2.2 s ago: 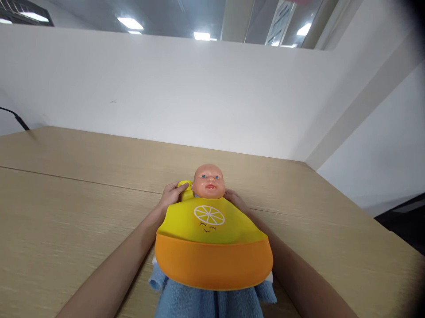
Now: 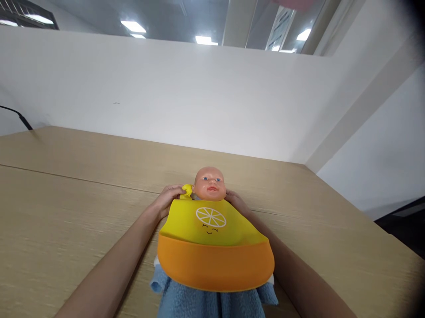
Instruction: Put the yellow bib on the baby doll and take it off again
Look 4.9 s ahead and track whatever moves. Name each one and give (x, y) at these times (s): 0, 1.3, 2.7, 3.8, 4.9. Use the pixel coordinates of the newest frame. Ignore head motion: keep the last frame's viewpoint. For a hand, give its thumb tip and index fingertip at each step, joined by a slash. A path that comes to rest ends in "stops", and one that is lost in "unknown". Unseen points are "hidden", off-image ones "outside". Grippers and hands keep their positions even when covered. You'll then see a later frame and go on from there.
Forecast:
yellow bib with orange pocket: (214, 238) (214, 239) (213, 239) (212, 235) (214, 260)
left hand: (188, 193)/(186, 193) (189, 193)/(187, 186) (188, 200)/(191, 196) (187, 202)/(187, 201) outside
right hand: (218, 194)/(214, 194) (220, 198)/(215, 197) (236, 202)/(225, 199) (230, 207)/(226, 202) outside

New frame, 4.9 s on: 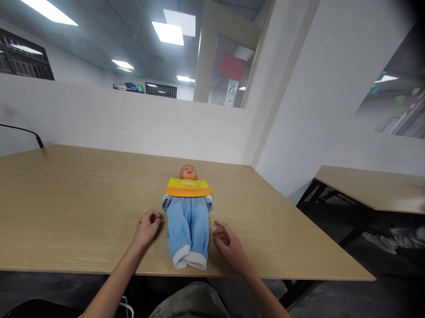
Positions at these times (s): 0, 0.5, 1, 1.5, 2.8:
left hand: (159, 218)/(160, 218) (180, 257)/(186, 241) (177, 257)/(187, 243) (174, 258)/(183, 243) (185, 262)/(184, 250)
right hand: (217, 236)/(214, 223) (203, 260)/(196, 241) (200, 258)/(195, 243) (202, 259)/(199, 241) (201, 260)/(201, 239)

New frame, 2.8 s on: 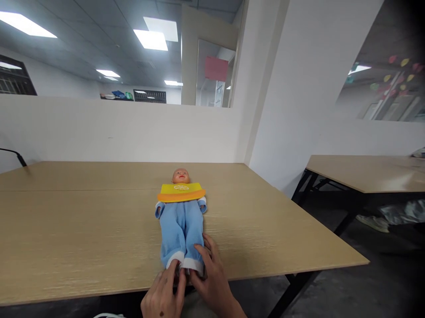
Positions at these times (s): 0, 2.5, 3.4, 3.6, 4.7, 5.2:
left hand: (180, 272)/(178, 259) (172, 280)/(173, 274) (173, 267)/(180, 251) (171, 271)/(173, 260) (167, 181)/(172, 185) unknown
right hand: (196, 266)/(195, 245) (202, 272)/(194, 248) (201, 270)/(195, 245) (201, 269)/(198, 244) (199, 180)/(194, 183) (194, 180)/(194, 182)

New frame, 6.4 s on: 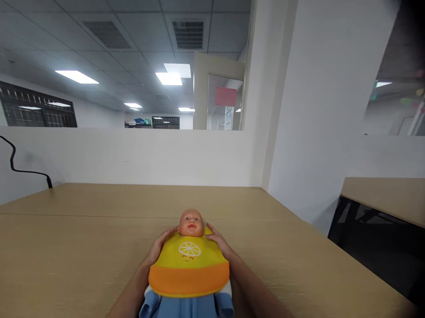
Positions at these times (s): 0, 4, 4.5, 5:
yellow bib with orange pocket: (189, 263) (192, 270) (189, 275) (190, 273)
baby doll in blue overalls: (189, 302) outside stops
left hand: (173, 231)/(179, 229) (175, 240)/(172, 234) (166, 230)/(165, 228) (164, 235)/(162, 230)
right hand: (206, 236)/(204, 223) (199, 219)/(201, 225) (207, 214)/(210, 215) (166, 231)/(165, 228)

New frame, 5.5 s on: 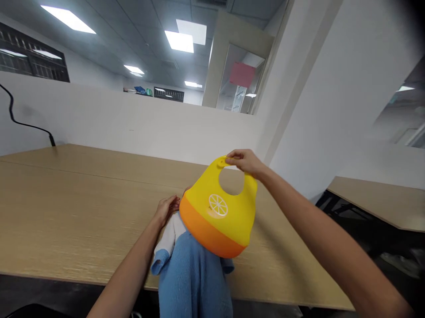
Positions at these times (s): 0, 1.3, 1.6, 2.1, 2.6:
yellow bib with orange pocket: (218, 212) (248, 231) (248, 232) stops
right hand: (224, 160)/(226, 160) (262, 207)/(263, 207) (270, 217)/(270, 212) (277, 221)/(276, 216) (282, 226)/(279, 224)

